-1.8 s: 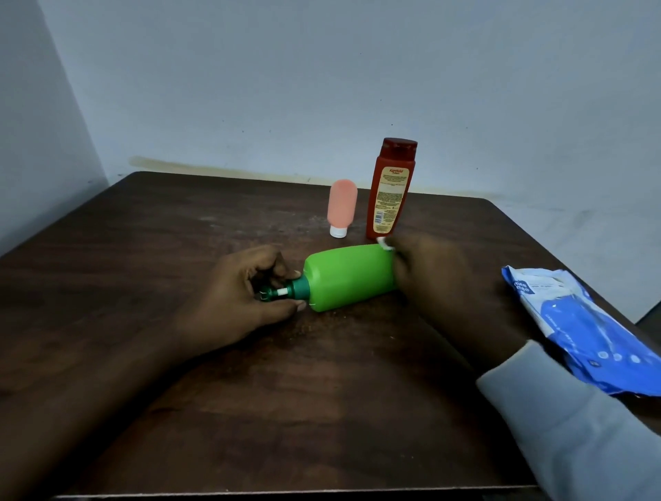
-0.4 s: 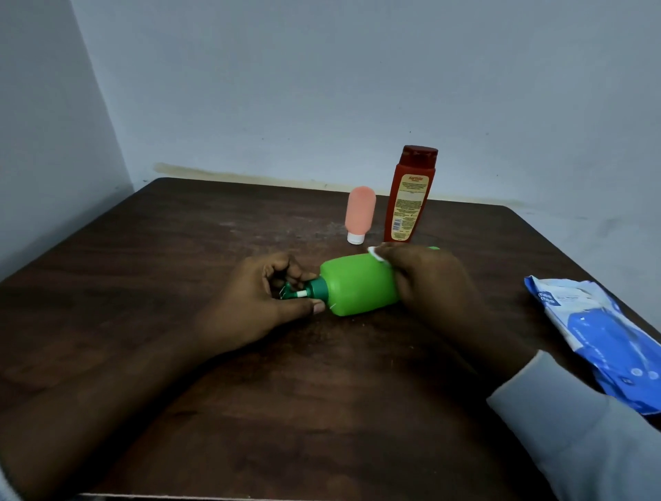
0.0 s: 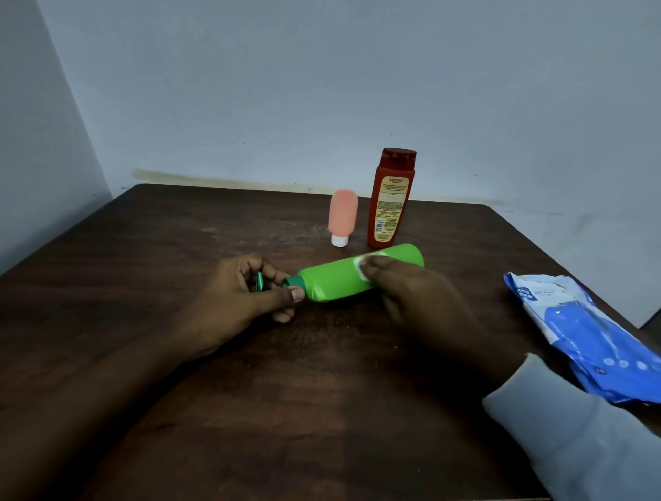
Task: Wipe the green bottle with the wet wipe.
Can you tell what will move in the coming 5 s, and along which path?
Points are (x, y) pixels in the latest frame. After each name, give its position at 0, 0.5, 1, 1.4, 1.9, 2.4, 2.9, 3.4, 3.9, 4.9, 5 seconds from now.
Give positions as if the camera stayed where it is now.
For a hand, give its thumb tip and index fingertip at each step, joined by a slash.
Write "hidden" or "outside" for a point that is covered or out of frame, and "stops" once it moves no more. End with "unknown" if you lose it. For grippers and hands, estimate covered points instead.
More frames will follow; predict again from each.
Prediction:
green pump bottle: (353, 275) (346, 270) (349, 271) (351, 268) (343, 276) (347, 239) (324, 231) (372, 294) (371, 300) (362, 301) (365, 298)
white wet wipe: (365, 267) (394, 254) (408, 251) (322, 283) (340, 270) (406, 236) (420, 232) (423, 231) (424, 231) (409, 233) (403, 236)
left hand: (298, 297)/(289, 287) (294, 285)/(286, 287) (294, 288)/(285, 287) (296, 289)/(285, 287) (296, 291)/(282, 284) (344, 187)/(297, 211) (262, 169)/(250, 204) (293, 266)/(292, 281) (264, 281)/(281, 312) (289, 312)/(294, 280) (294, 311)/(295, 282)
right hand: (384, 295)/(362, 262) (403, 266)/(395, 246) (416, 255)/(407, 235) (346, 295)/(325, 277) (361, 287)/(341, 265) (421, 244)/(408, 229) (433, 240)/(424, 225) (436, 236)/(429, 222) (438, 237)/(431, 223) (427, 239)/(412, 223) (421, 240)/(407, 224)

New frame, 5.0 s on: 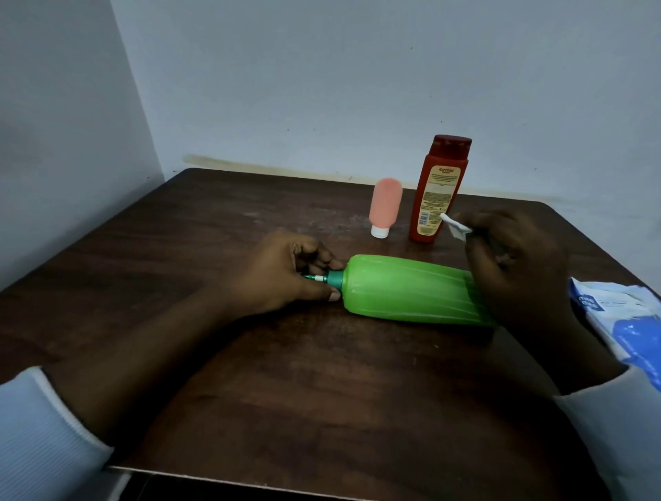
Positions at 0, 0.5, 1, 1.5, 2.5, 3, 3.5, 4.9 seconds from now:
green pump bottle: (409, 290) (410, 273) (408, 273) (409, 273) (416, 267) (411, 274) stops
white wet wipe: (455, 227) (388, 274) (376, 271) (367, 271) (375, 261) (411, 241) (393, 252) (423, 243)
left hand: (333, 298)/(336, 269) (350, 301)/(342, 280) (351, 301)/(340, 282) (349, 304)/(338, 282) (355, 296)/(343, 278) stops
right hand: (475, 233)/(461, 214) (408, 286)/(392, 265) (388, 300)/(376, 278) (386, 299)/(372, 271) (386, 292)/(375, 258) (423, 262)/(415, 235) (408, 278)/(396, 251) (439, 265)/(428, 243)

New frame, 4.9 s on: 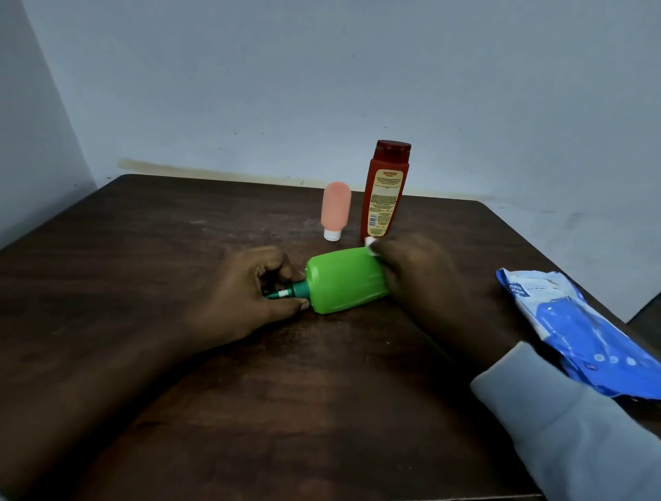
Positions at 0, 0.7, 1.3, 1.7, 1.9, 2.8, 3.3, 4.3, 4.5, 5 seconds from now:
white wet wipe: (371, 245) (335, 259) (338, 263) (371, 251) (347, 260) (373, 256) (427, 248) (395, 253) (381, 262) (371, 277)
right hand: (386, 265)/(375, 245) (353, 279)/(338, 260) (356, 277)/(342, 266) (384, 269)/(375, 253) (361, 274)/(350, 260) (384, 267)/(374, 255) (437, 254)/(427, 249) (400, 258)/(391, 252) (390, 271)/(378, 263) (381, 287)/(371, 281)

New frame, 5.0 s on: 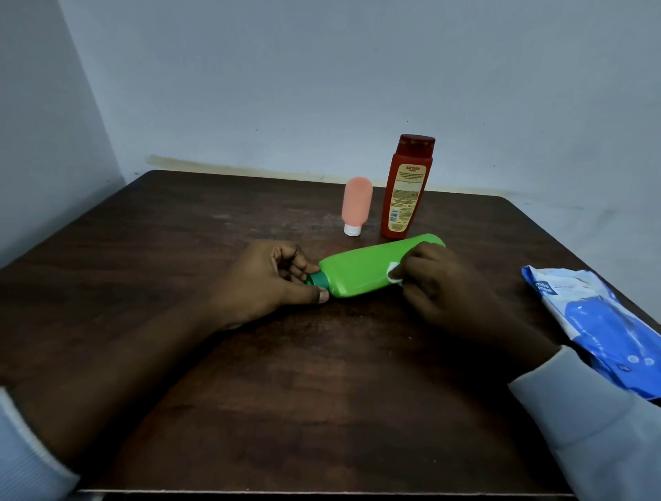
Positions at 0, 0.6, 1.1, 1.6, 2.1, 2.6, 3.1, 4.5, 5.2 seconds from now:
green pump bottle: (374, 267) (376, 264) (376, 262) (368, 265) (370, 262) (371, 216) (350, 237) (299, 197) (322, 224)
white wet wipe: (393, 272) (366, 278) (358, 268) (410, 260) (432, 261) (395, 265) (378, 286) (336, 231) (391, 209)
left hand: (325, 301)/(316, 278) (324, 299)/(315, 279) (321, 295)/(315, 276) (318, 291)/(314, 278) (314, 288)/(306, 268) (392, 134)/(372, 121) (381, 141)/(382, 59) (294, 170)/(313, 185) (290, 188)/(348, 222)
right hand: (404, 283)/(393, 276) (379, 295)/(365, 277) (374, 288)/(359, 269) (415, 269)/(408, 258) (427, 270)/(424, 255) (395, 256)/(399, 242) (371, 276)/(370, 264) (331, 216)/(332, 213) (394, 195)/(396, 189)

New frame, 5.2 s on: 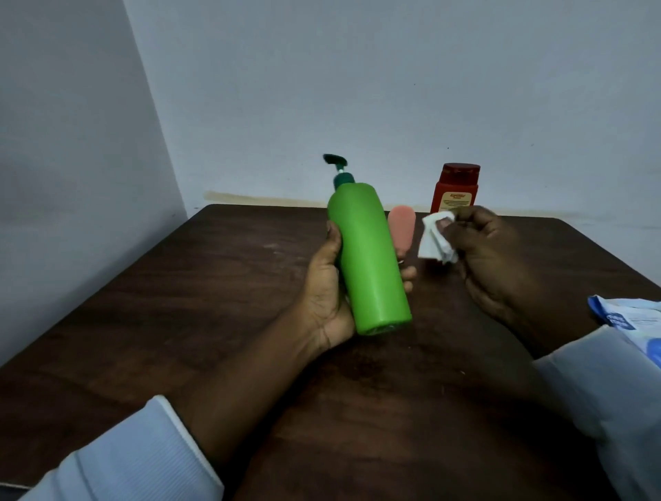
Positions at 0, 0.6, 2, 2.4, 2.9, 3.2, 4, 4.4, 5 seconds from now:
green pump bottle: (368, 253) (386, 263) (333, 253) (334, 254) (327, 262) (329, 256) (327, 257) (317, 254) (317, 246)
white wet wipe: (437, 238) (391, 227) (337, 269) (334, 271) (342, 251) (333, 278) (367, 238) (344, 269) (365, 276)
left hand: (338, 221)/(393, 250) (341, 223)/(406, 243) (325, 234)/(355, 251) (323, 239)/(352, 257) (322, 236)/(351, 249) (320, 239)/(344, 256) (320, 232)/(336, 241) (323, 234)/(356, 253) (323, 227)/(335, 235)
right hand: (439, 223)/(441, 218) (401, 248)/(382, 228) (346, 286)/(337, 261) (338, 291)/(329, 266) (353, 273)/(345, 246) (341, 291)/(337, 271) (384, 254)/(373, 233) (361, 277)/(346, 253) (373, 256)/(369, 245)

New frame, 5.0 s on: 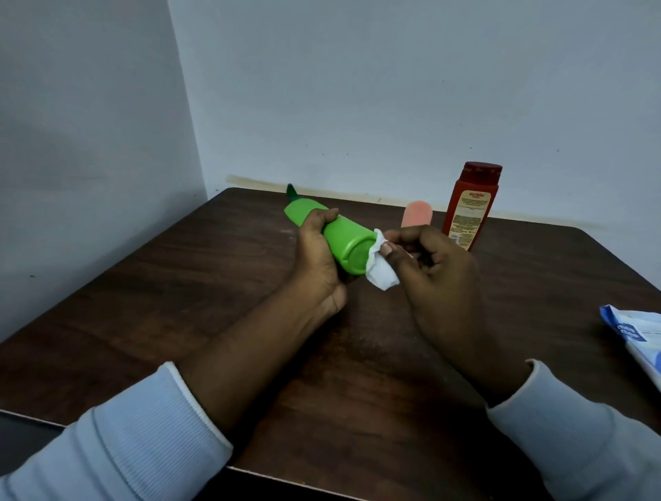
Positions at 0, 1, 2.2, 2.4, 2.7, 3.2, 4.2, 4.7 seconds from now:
green pump bottle: (335, 233) (331, 227) (336, 238) (330, 230) (330, 221) (328, 219) (414, 272) (367, 222)
white wet wipe: (380, 264) (353, 273) (357, 282) (388, 261) (366, 257) (359, 288) (465, 185) (372, 261)
left hand: (342, 215)/(352, 225) (359, 226)/(356, 243) (348, 225)/(354, 243) (348, 214)/(349, 222) (355, 213)/(363, 226) (340, 204)/(349, 218) (422, 243)/(442, 271) (374, 192)/(385, 216)
right hand: (390, 246)/(386, 235) (363, 284)/(354, 269) (368, 276)/(366, 275) (398, 251)/(393, 242) (382, 261)/(372, 238) (362, 283)/(349, 280) (486, 203)/(481, 179) (383, 272)/(372, 260)

